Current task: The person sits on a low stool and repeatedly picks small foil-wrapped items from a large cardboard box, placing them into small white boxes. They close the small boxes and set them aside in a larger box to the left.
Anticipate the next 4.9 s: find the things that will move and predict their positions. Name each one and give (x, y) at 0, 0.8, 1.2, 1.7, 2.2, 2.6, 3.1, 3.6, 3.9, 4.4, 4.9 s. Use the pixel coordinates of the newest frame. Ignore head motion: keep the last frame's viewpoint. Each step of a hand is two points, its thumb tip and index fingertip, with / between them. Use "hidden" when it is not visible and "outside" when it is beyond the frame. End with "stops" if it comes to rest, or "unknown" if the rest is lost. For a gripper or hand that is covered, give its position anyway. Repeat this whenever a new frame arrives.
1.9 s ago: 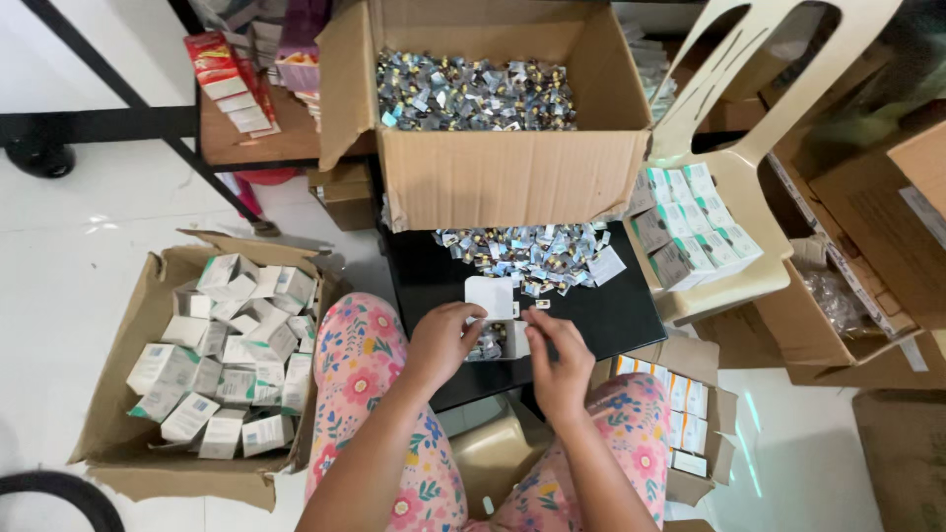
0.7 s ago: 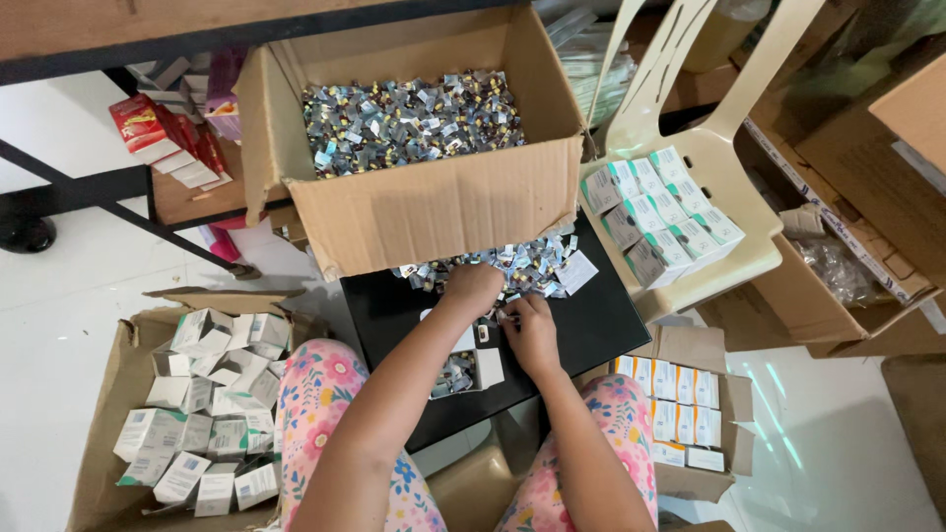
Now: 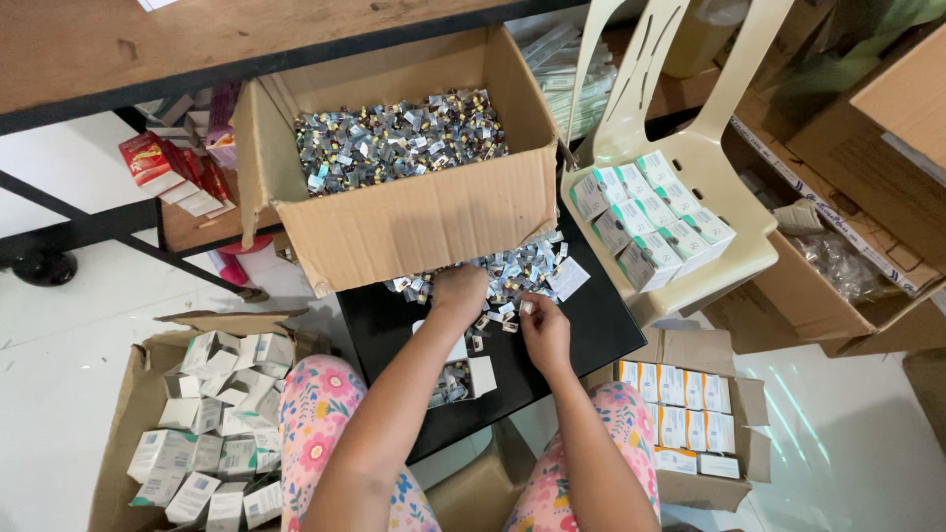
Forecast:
small foil pill packet: hidden hidden hidden hidden hidden hidden hidden (383, 315) (409, 320) (435, 322) (448, 329)
small foil pill packet: hidden hidden hidden hidden hidden hidden hidden hidden hidden (498, 291) (441, 339)
left hand: (472, 282)/(474, 285) (525, 283)/(526, 285) (517, 290)/(516, 290) (515, 287)/(512, 289) (529, 261)/(529, 263) (556, 273)/(556, 272) (543, 291)/(542, 284) (396, 310)/(393, 305) (415, 322)/(414, 316) (444, 325)/(445, 315) (447, 326)/(448, 316)
right hand: (523, 313)/(525, 298) (572, 296)/(576, 284) (560, 304)/(562, 288) (574, 293)/(576, 292) (595, 301)/(598, 289) (585, 288)/(588, 279) (562, 296)/(563, 290) (484, 319)/(482, 300) (501, 297)/(494, 283) (492, 290)/(490, 283) (441, 350)/(437, 328)

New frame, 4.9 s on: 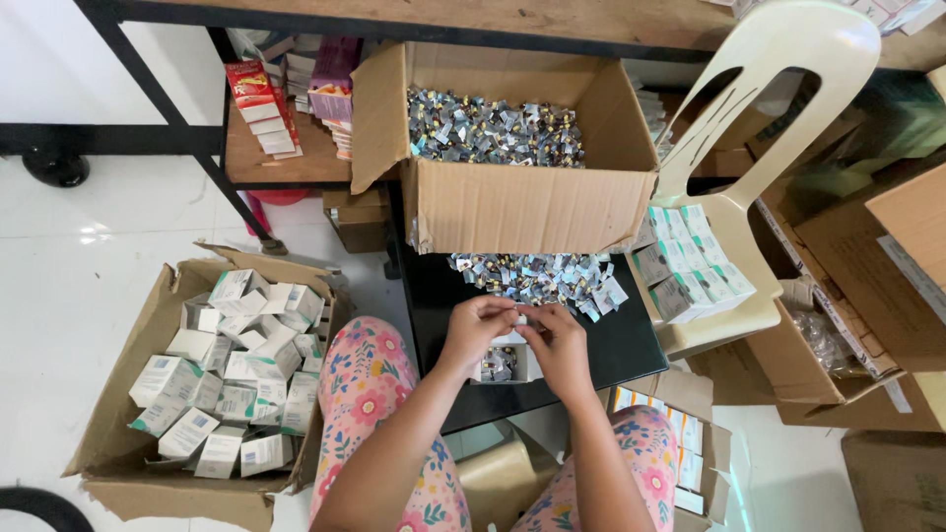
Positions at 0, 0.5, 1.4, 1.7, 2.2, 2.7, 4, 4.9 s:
small foil pill packet: (513, 313) (489, 328) hidden hidden hidden hidden hidden hidden
small foil pill packet: (523, 318) (516, 340) hidden hidden hidden hidden hidden hidden
left hand: (514, 310)/(514, 302) (491, 328)/(489, 320) (506, 337)/(507, 325) (543, 310)/(546, 304) (537, 288)/(536, 290) (537, 288)/(535, 288) (462, 304)/(468, 296) (506, 307)/(512, 292)
right hand: (520, 328)/(522, 307) (522, 342)/(514, 332) (565, 326)/(566, 320) (554, 333)/(558, 320) (550, 335)/(548, 321) (566, 322)/(573, 318) (539, 326)/(536, 314) (542, 316)/(544, 301)

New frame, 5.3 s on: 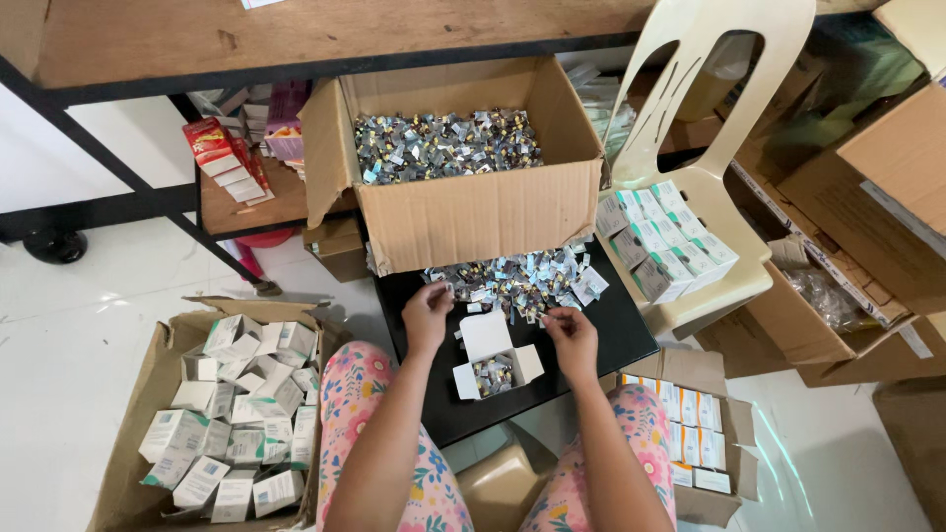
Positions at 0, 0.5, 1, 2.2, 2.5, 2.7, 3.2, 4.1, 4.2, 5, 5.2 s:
small foil pill packet: (445, 293) (468, 339) (480, 353) (480, 364) (483, 366) hidden hidden hidden hidden hidden hidden
small foil pill packet: (545, 319) (518, 346) (490, 360) (508, 352) (498, 358) hidden hidden hidden hidden hidden hidden
left hand: (449, 291)/(445, 282) (456, 338)/(460, 329) (472, 350)/(479, 340) (475, 356)/(483, 352) (481, 362)/(488, 358) (490, 369)/(496, 365) (458, 339)/(460, 330) (453, 338)/(454, 337) (443, 330)/(443, 325) (478, 351)/(476, 338) (483, 343)/(481, 327)
right hand: (544, 318)/(549, 313) (521, 347)/(521, 342) (495, 364)/(496, 355) (512, 355)/(513, 341) (501, 372)/(495, 351) (496, 376)/(494, 368) (513, 360)/(518, 338) (523, 358)/(525, 337) (518, 361)/(517, 340) (515, 357)/(517, 338) (536, 316)/(537, 304)

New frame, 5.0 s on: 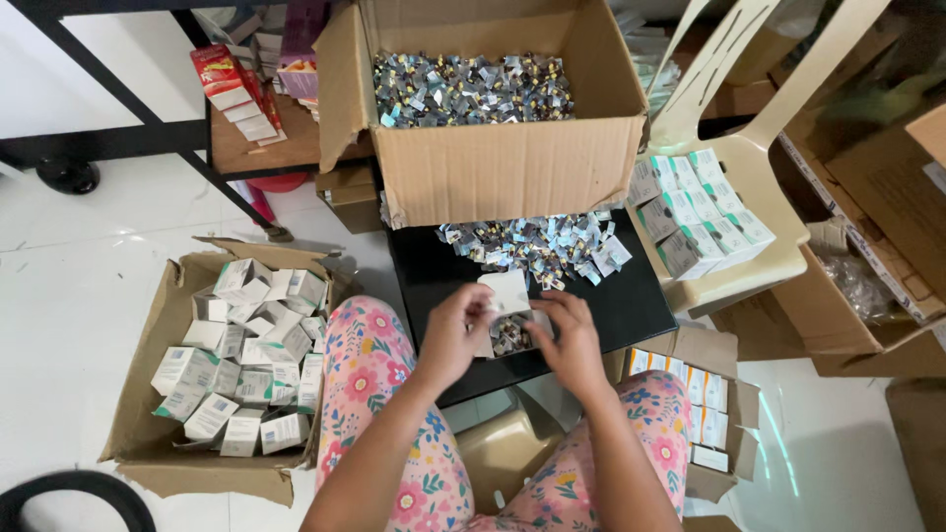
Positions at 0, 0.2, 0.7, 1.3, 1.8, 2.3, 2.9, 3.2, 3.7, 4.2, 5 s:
small foil pill packet: hidden hidden hidden (485, 234) (486, 284) (478, 308) (503, 315) (504, 315) (503, 310) (492, 306) (510, 321)
small foil pill packet: hidden hidden hidden (551, 253) (541, 284) (527, 312) (519, 318) (523, 316) (513, 319) (497, 329) hidden
left hand: (494, 314)/(492, 301) (500, 306)/(499, 290) (498, 263)/(512, 248) (488, 233)/(484, 223) (476, 289)/(480, 281) (470, 304)/(472, 295) (496, 320)/(498, 310) (497, 319)/(500, 308) (496, 314)/(497, 305) (487, 309)/(491, 299) (500, 333)/(506, 324)
right hand: (532, 323)/(536, 303) (556, 282)/(558, 269) (526, 270)/(523, 249) (551, 253)/(548, 245) (552, 293)/(549, 288) (527, 321)/(524, 306) (523, 328)/(522, 307) (527, 322)/(530, 310) (520, 331)/(518, 314) (500, 352)/(504, 323) (529, 323)/(524, 315)

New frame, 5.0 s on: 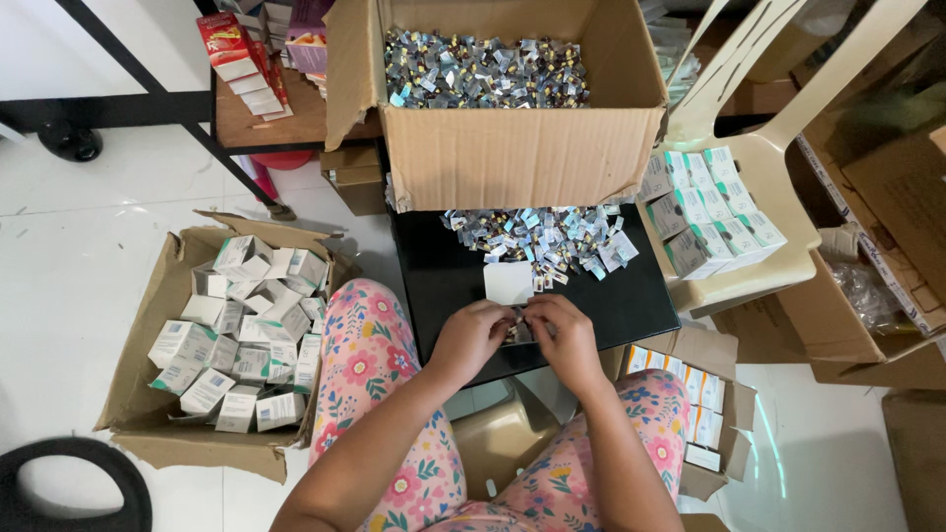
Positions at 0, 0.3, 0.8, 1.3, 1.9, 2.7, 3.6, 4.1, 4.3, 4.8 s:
small foil pill packet: hidden hidden hidden hidden (492, 240) (495, 295) (495, 295) (510, 317) (508, 315) (495, 302)
small foil pill packet: hidden hidden hidden hidden (554, 245) (542, 305) (518, 319) (523, 317) (523, 316) (508, 319)
left hand: (503, 327)/(510, 318) (514, 347)/(515, 336) (486, 347)/(485, 351) (488, 261)/(506, 250) (496, 241)/(489, 232) (497, 304)/(495, 293) (497, 305)/(494, 294) (512, 326)/(510, 313) (509, 321)/(508, 308) (500, 309)/(497, 293)
right hand: (533, 318)/(529, 309) (551, 306)/(550, 299) (540, 298)/(551, 284) (534, 270)/(531, 244) (551, 248)/(552, 241) (539, 314)/(541, 298) (525, 324)/(526, 311) (526, 315)/(528, 305) (528, 325)/(529, 306) (522, 334)/(522, 320)

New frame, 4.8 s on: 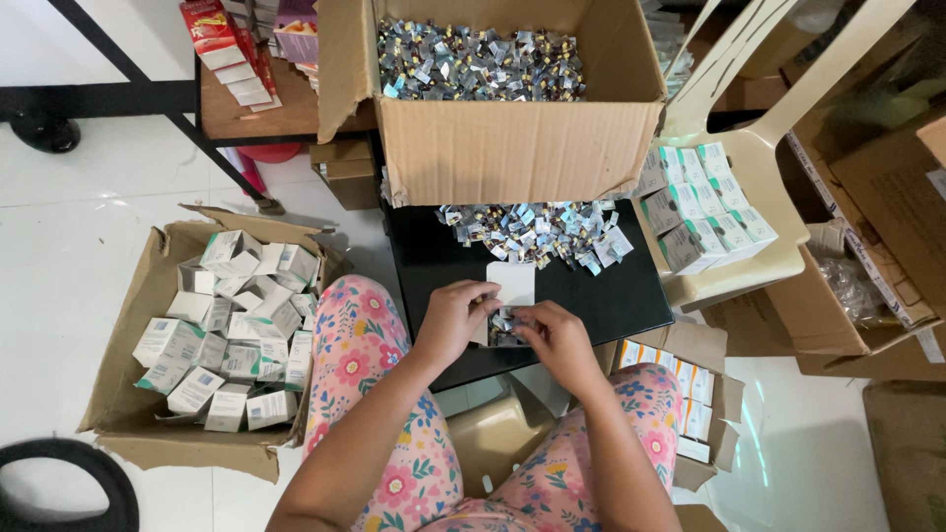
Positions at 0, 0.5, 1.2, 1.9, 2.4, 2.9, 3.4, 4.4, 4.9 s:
small foil pill packet: (494, 297) (507, 312) hidden hidden hidden hidden hidden hidden hidden
left hand: (499, 305)/(496, 288) (513, 311)/(507, 305) (495, 260)/(505, 246) (496, 252)/(499, 244) (487, 272)/(493, 264) (487, 266)/(490, 261) (501, 277)/(499, 270) (491, 270)/(496, 261) (490, 260)/(493, 255)
right hand: (521, 329)/(521, 315) (530, 329)/(525, 320) (539, 280)/(539, 251) (551, 298)/(547, 293) (567, 277)/(567, 269) (546, 273)/(543, 266) (550, 309)/(550, 296) (531, 279)/(527, 267) (565, 290)/(566, 281)

